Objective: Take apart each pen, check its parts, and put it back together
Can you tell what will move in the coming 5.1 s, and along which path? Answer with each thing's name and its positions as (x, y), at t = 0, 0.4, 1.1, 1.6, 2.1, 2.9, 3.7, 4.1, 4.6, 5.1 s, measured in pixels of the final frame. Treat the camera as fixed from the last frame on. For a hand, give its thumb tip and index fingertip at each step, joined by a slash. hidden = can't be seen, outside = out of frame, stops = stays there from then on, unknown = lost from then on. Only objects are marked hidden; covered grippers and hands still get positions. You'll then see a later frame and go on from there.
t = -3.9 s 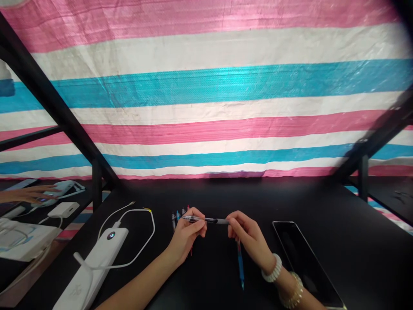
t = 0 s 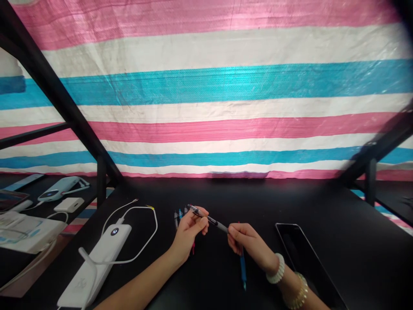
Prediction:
clear pen with grey grip: (210, 220) (210, 220) (207, 219) (205, 226) (206, 230) (197, 226) (196, 219) (197, 234) (201, 235) (201, 235)
red pen with blue grip: (242, 259) (242, 259) (242, 259) (242, 259) (242, 259) (242, 259) (242, 259) (242, 259) (242, 255) (223, 241)
left hand: (208, 218)/(207, 215) (208, 217)/(208, 214) (204, 213)/(204, 199) (205, 215)/(198, 196) (207, 217)/(199, 200) (200, 211)/(195, 196) (200, 214)/(200, 200) (198, 219)/(200, 205) (234, 271)/(249, 267) (226, 247)/(235, 250)
right hand: (226, 226)/(234, 247) (225, 228)/(230, 248) (224, 228)/(224, 248) (229, 220)/(228, 236) (228, 221)/(227, 236) (227, 223)/(227, 238) (227, 225)/(228, 238) (228, 225)/(228, 237) (243, 212)/(241, 221) (233, 218)/(231, 230)

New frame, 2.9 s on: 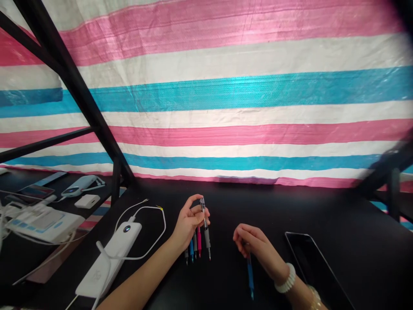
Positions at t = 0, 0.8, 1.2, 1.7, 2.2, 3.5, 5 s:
clear pen with grey grip: (206, 227) (204, 221) (204, 236) (208, 236) stops
red pen with blue grip: (249, 266) (249, 266) (249, 266) (250, 261) (230, 245) (218, 228) (223, 222)
left hand: (208, 213)/(203, 198) (208, 216)/(208, 203) (206, 222)/(208, 208) (242, 276)/(256, 273) (233, 250)/(242, 254) (222, 232)/(222, 227) (217, 222)/(215, 221)
right hand: (235, 227)/(235, 242) (235, 229)/(235, 242) (236, 229)/(236, 241) (252, 217)/(249, 226) (241, 222)/(239, 234) (235, 227)/(235, 230) (244, 220)/(246, 229)

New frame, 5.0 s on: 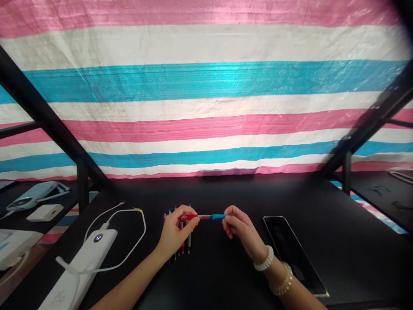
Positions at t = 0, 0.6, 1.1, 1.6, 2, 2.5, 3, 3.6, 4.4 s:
left hand: (197, 218)/(196, 218) (197, 217)/(195, 217) (196, 215)/(194, 216) (193, 212)/(190, 215) (192, 212)/(189, 215) (193, 212)/(190, 216) (196, 214)/(193, 218) (195, 214)/(192, 216) (192, 210)/(190, 214)
right hand: (224, 213)/(226, 221) (224, 210)/(223, 221) (228, 216)/(230, 216) (237, 214)/(240, 215) (237, 214)/(241, 215) (236, 213)/(240, 215) (216, 221)/(220, 217) (216, 221)/(219, 213) (219, 218)/(220, 218)

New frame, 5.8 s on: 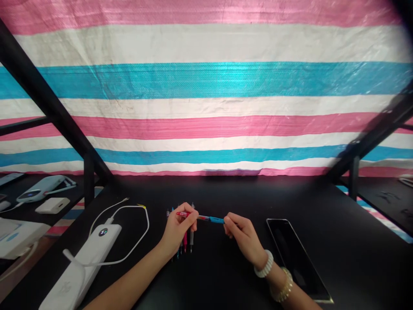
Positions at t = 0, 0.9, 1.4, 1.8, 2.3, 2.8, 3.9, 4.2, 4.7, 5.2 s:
red pen with blue grip: (203, 218) (200, 215) (198, 224) (198, 227) (198, 228) (199, 224) (203, 224) (201, 226) (203, 222) (195, 225)
left hand: (199, 212)/(194, 219) (197, 209)/(195, 204) (196, 209)/(190, 192) (197, 211)/(192, 197) (199, 212)/(193, 198) (200, 210)/(194, 196) (208, 210)/(205, 198) (204, 212)/(205, 201) (204, 204)/(202, 199) (196, 208)/(196, 198)
right hand: (224, 216)/(229, 235) (216, 228)/(220, 247) (212, 242)/(214, 254) (214, 235)/(216, 246) (217, 228)/(219, 239) (220, 222)/(222, 233) (227, 219)/(226, 229) (228, 218)/(225, 227) (227, 219)/(225, 229) (225, 221)/(223, 230)

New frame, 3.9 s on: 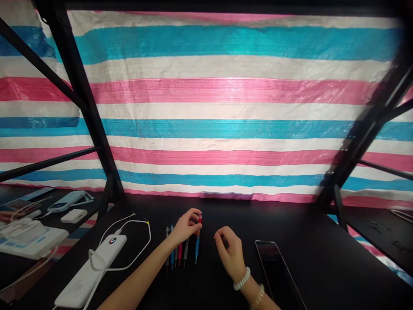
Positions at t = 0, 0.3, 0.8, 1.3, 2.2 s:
red pen with blue grip: (198, 239) (196, 242) (199, 238) (192, 242) (217, 256)
left hand: (203, 226)/(201, 215) (200, 229)/(201, 219) (200, 222)/(199, 217) (193, 225)/(195, 216) (219, 275)/(223, 249)
right hand: (218, 233)/(216, 243) (218, 232)/(216, 241) (217, 234)/(216, 243) (216, 236)/(215, 245) (281, 278)/(297, 273)

